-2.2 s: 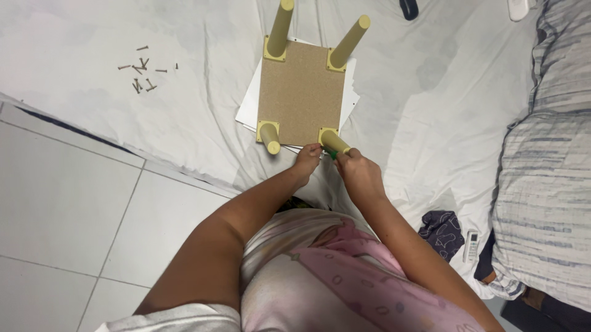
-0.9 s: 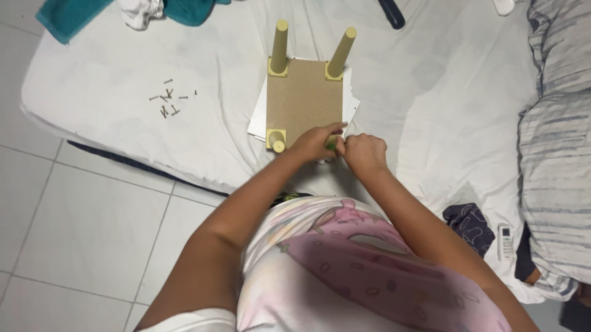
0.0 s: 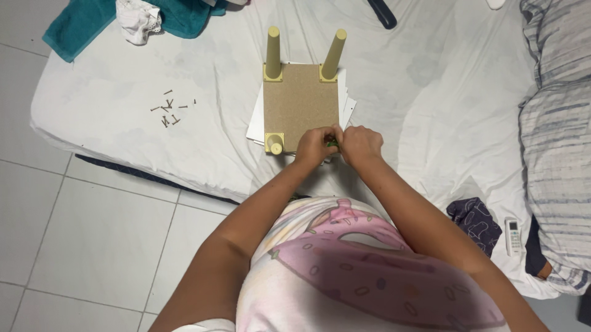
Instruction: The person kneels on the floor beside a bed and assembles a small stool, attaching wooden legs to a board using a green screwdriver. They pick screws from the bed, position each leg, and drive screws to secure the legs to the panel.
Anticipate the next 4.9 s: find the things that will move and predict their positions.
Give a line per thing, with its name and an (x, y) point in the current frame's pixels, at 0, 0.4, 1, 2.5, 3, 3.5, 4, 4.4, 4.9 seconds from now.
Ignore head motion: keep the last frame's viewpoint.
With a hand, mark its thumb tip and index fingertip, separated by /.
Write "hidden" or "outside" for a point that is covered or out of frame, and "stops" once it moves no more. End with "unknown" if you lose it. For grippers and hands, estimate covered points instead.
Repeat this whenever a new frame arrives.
green screwdriver: (332, 143) (334, 143) (340, 151) (343, 146) (339, 143) (335, 152) (333, 150) (352, 173) (364, 185)
short metal screw: (195, 101) (195, 101) (195, 101) (195, 101) hidden hidden hidden (308, 141) (317, 143)
left hand: (337, 149)/(336, 137) (336, 149)/(343, 138) (334, 155)/(341, 147) (342, 151)/(347, 143) (207, 94)/(208, 92) (201, 100)/(203, 103) (285, 124)/(286, 122) (302, 137)/(308, 138) (313, 140)/(320, 143)
right hand: (336, 128)/(349, 144) (337, 145)/(342, 138) (341, 156)/(340, 145) (342, 141)/(358, 151) (343, 143)/(360, 153) (336, 159)/(347, 156) (336, 152)/(349, 149) (365, 193)/(364, 170) (375, 207)/(376, 185)

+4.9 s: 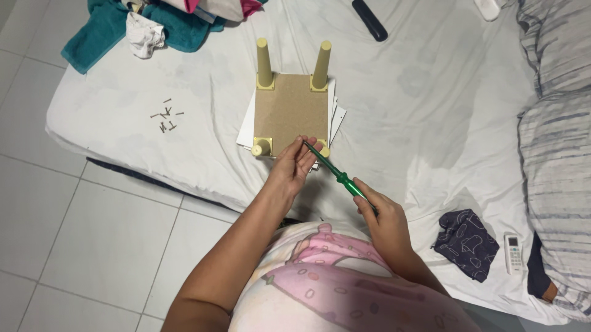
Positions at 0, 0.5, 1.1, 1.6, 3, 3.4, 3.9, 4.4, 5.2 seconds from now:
green screwdriver: (344, 179) (344, 184) (346, 182) (333, 163) (328, 143) (329, 145) (326, 152) (334, 154) (331, 154)
small stool with yellow legs: (291, 114) (291, 114) (291, 114) (291, 114) (291, 114) (274, 113) (277, 116) (280, 122) (276, 119)
short metal screw: (303, 140) (311, 158) (323, 166) hidden hidden hidden hidden hidden hidden
left hand: (298, 138)/(305, 140) (308, 158)/(315, 159) (322, 169)/(327, 172) (317, 162)/(324, 162) (325, 149)/(331, 140) (330, 154)/(332, 143) (337, 161)/(334, 144) (342, 163)/(346, 142) (335, 168)/(334, 137)
right hand: (355, 200)/(356, 178) (353, 201)/(355, 183) (353, 198)/(356, 183) (340, 178)/(338, 164) (326, 147)/(335, 139) (323, 138)/(344, 152) (330, 142)/(344, 153) (334, 156)/(345, 149) (336, 140)/(351, 149)

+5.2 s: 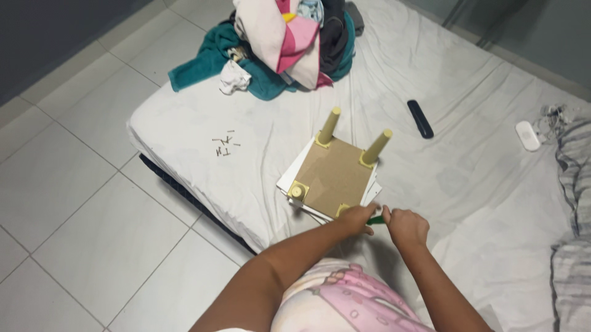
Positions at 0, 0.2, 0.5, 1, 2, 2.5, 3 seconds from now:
green screwdriver: (376, 220) (371, 219) (366, 221) (371, 222) (372, 227) (369, 230) (370, 238)
small stool with yellow legs: (333, 177) (331, 178) (342, 178) (341, 181) (343, 185) (342, 182) (346, 188)
left hand: (374, 236)/(380, 208) (372, 234)/(377, 213) (369, 233)/(372, 222) (368, 232)/(375, 223) (370, 243)/(380, 225) (363, 239)/(373, 228) (368, 252)/(384, 222)
right hand: (384, 209)/(395, 222) (374, 215)/(380, 216) (372, 220)/(379, 224) (373, 228)/(377, 219) (376, 229)/(379, 224) (370, 221)/(379, 225) (378, 234)/(383, 245)

